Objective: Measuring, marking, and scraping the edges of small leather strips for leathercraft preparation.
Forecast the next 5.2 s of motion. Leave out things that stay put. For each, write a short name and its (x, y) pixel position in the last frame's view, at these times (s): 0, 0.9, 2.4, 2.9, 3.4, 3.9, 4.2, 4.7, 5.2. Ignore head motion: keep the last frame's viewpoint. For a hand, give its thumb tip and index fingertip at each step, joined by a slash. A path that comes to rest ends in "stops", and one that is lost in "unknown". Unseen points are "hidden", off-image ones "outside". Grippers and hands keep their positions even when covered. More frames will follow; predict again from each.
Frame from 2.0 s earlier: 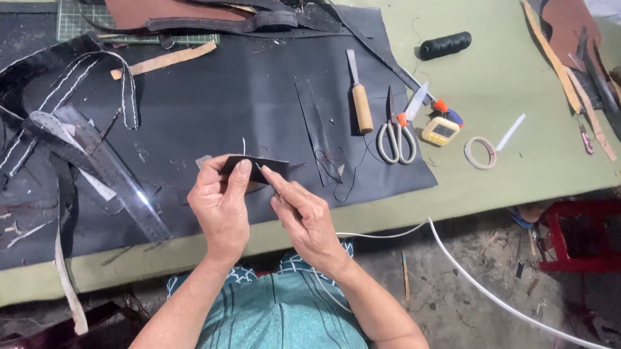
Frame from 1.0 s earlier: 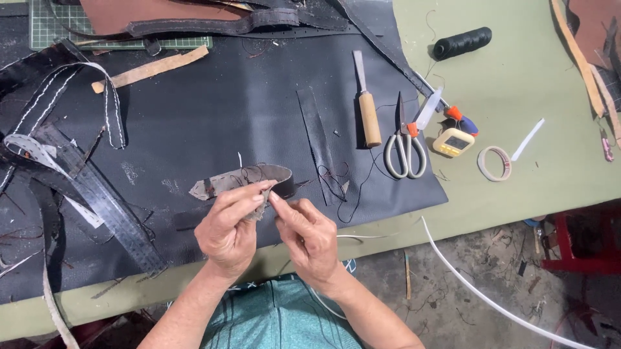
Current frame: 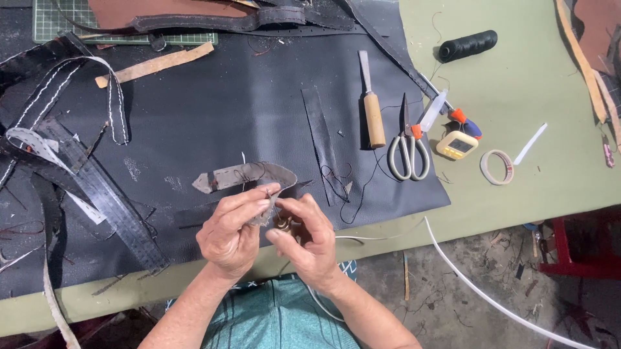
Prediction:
wooden-handled awl: (286, 225) (279, 224) hidden hidden (277, 237) (278, 252) stops
left hand: (255, 206)/(266, 203) (267, 206)/(265, 199) (260, 216)/(259, 209) (256, 219)/(257, 211) (255, 221)/(256, 214) (245, 221)/(251, 213) (245, 223)/(252, 213) (258, 220)/(255, 216) (254, 212)/(254, 208)
right hand: (271, 231)/(280, 202) (279, 226)/(277, 200) (282, 239)/(272, 206) (282, 241)/(270, 207) (266, 245)/(268, 219) (274, 240)/(270, 216) (278, 238)/(267, 213) (274, 239)/(271, 217) (273, 235)/(264, 210)

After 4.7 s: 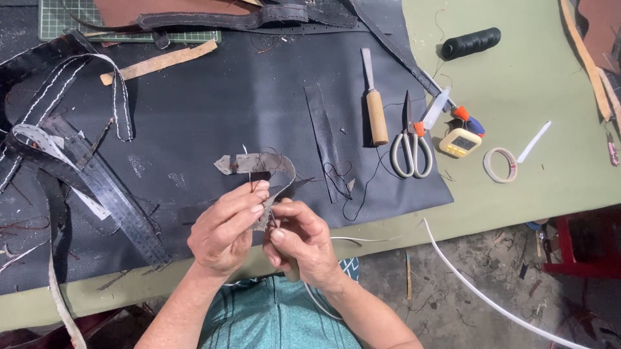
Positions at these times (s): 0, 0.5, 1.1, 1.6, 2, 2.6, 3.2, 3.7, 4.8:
long black leather strap with pointed end: (280, 168) (280, 163) (284, 166) (260, 172) (266, 172) (242, 152) (245, 151) (249, 156) (263, 165)
wooden-handled awl: (282, 247) (282, 249) (281, 211) (280, 181) (331, 110) (339, 140) stops
reddish-brown thread: hidden hidden hidden hidden hidden (245, 157) (310, 131) (244, 148) hidden
left hand: (261, 213)/(258, 210) (257, 206)/(257, 201) (258, 182)/(256, 183) (213, 161)/(206, 160) (226, 158)/(221, 157) (230, 149)/(229, 151) (184, 136)/(188, 139) (197, 140)/(202, 144) (230, 149)/(238, 154)
right hand: (276, 234)/(274, 212) (276, 230)/(267, 205) (280, 210)/(266, 182) (289, 193)/(279, 182) (334, 114)/(330, 110) (247, 162)/(252, 159) (450, 102)/(438, 121) (410, 115)/(439, 98) (291, 156)/(294, 136)

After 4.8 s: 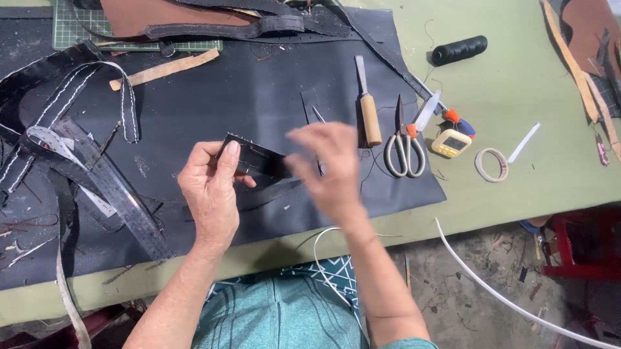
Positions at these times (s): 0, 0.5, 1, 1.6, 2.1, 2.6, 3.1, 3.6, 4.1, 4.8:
long black leather strap with pointed end: (262, 161) (250, 163) (242, 163) (240, 154) (231, 131) (205, 70) (251, 75) (296, 61) (333, 91) (300, 127)
reddish-brown thread: hidden (255, 155) hidden hidden (239, 137) hidden hidden hidden hidden hidden
left hand: (231, 146)/(238, 151) (229, 143)/(238, 147) (222, 140)/(238, 150) (254, 147)/(251, 150) (191, 84)/(165, 84) (243, 28)/(241, 3) (288, 76)/(256, 4) (300, 102)/(295, 94) (262, 155)/(217, 140) (227, 150)/(226, 145)
right hand: (288, 152)/(290, 133) (261, 154)/(262, 154) (264, 184)/(262, 189) (262, 165)/(260, 169) (289, 172)/(289, 177) (302, 132)/(298, 101) (279, 14)/(280, 2) outside (442, 40)/(438, 51) (378, 115)/(378, 122)

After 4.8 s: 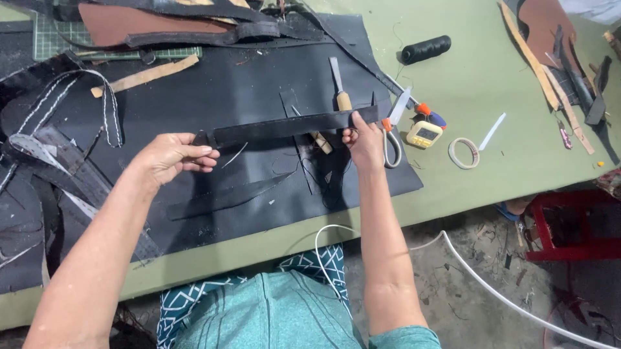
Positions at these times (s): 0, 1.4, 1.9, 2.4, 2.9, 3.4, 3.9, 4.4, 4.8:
long black leather strap with pointed end: (281, 127) (270, 142) (271, 146) (247, 145) (254, 140) stops
spool of black thread: (426, 49) (426, 49) (426, 49) (426, 49) (426, 49) (444, 46) (416, 49) (514, 63) (514, 63)
reddish-brown thread: hidden (269, 172) (189, 183) stops
left hand: (210, 151)/(209, 146) (228, 184)/(227, 196) (147, 186)/(148, 192) (212, 186)/(206, 175) (242, 186)/(233, 165) (262, 174)/(243, 146) (254, 173)/(236, 150) (260, 163)/(244, 142) (239, 165)/(231, 145)
right hand: (354, 112)/(355, 119) (346, 143)/(331, 142) (353, 152)/(338, 156) (318, 165)/(310, 170) (321, 94)/(327, 92) (426, 41)/(456, 49) (426, 55)/(417, 57) (429, 30)/(428, 26) (317, 92)/(315, 82)

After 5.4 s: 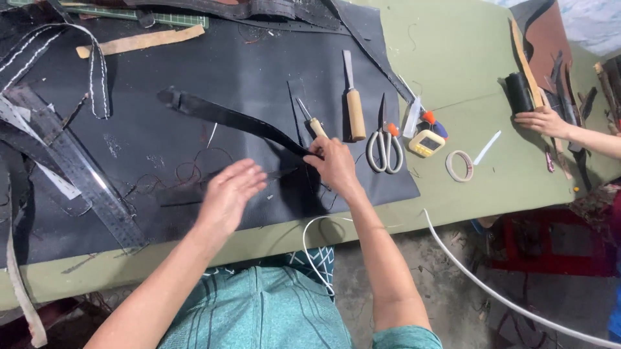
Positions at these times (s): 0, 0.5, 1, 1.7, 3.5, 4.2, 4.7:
long black leather strap with pointed end: (243, 121) (260, 144) (224, 131) (200, 115) (225, 149) (234, 144) (225, 125)
reddish-brown thread: (184, 173) (184, 173) (184, 173) (263, 180) hidden (258, 60) (258, 60)
left hand: (254, 169)/(250, 158) (239, 113)/(230, 109) (261, 158)/(257, 168) (251, 144)/(241, 134) (256, 216)/(258, 220) (260, 210)/(260, 216) (256, 198)/(247, 184)
right hand: (305, 161)/(312, 153) (294, 183)/(292, 176) (278, 181)/(274, 169) (279, 183)/(278, 190) unknown

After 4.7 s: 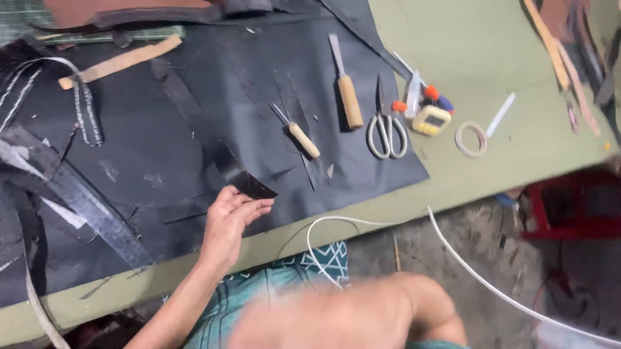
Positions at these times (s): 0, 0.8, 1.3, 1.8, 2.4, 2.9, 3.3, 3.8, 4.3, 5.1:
long black leather strap with pointed end: (209, 136) (191, 128) (196, 132) (205, 136) (166, 127) outside (95, 107) stops
wooden-handled awl: (301, 137) (324, 157) (324, 140) (310, 143) (313, 164) stops
short leather strip, black with gray underside: (299, 121) (299, 121) (299, 121) (299, 121) (299, 128) (301, 149) (295, 155) (291, 152) (254, 129) (254, 129)
reddish-brown thread: (238, 68) (238, 68) (238, 68) (238, 68) (238, 68) (238, 68) (238, 68) (155, 81) hidden hidden
left hand: (254, 203)/(244, 190) (245, 178)/(240, 186) (249, 182)/(255, 193) (256, 197)/(258, 200) (191, 183)/(193, 183) outside (232, 144)/(215, 103) (74, 53)/(86, 41) outside (283, 200)/(276, 177)
right hand: (291, 205)/(266, 199) (333, 171)/(336, 160) (332, 152)/(334, 134) (315, 145)/(321, 130) (315, 133)/(318, 120) (306, 146)/(305, 145) (296, 151)/(299, 148) (292, 142)/(295, 137) (270, 108)/(280, 102) (336, 110)/(348, 82)

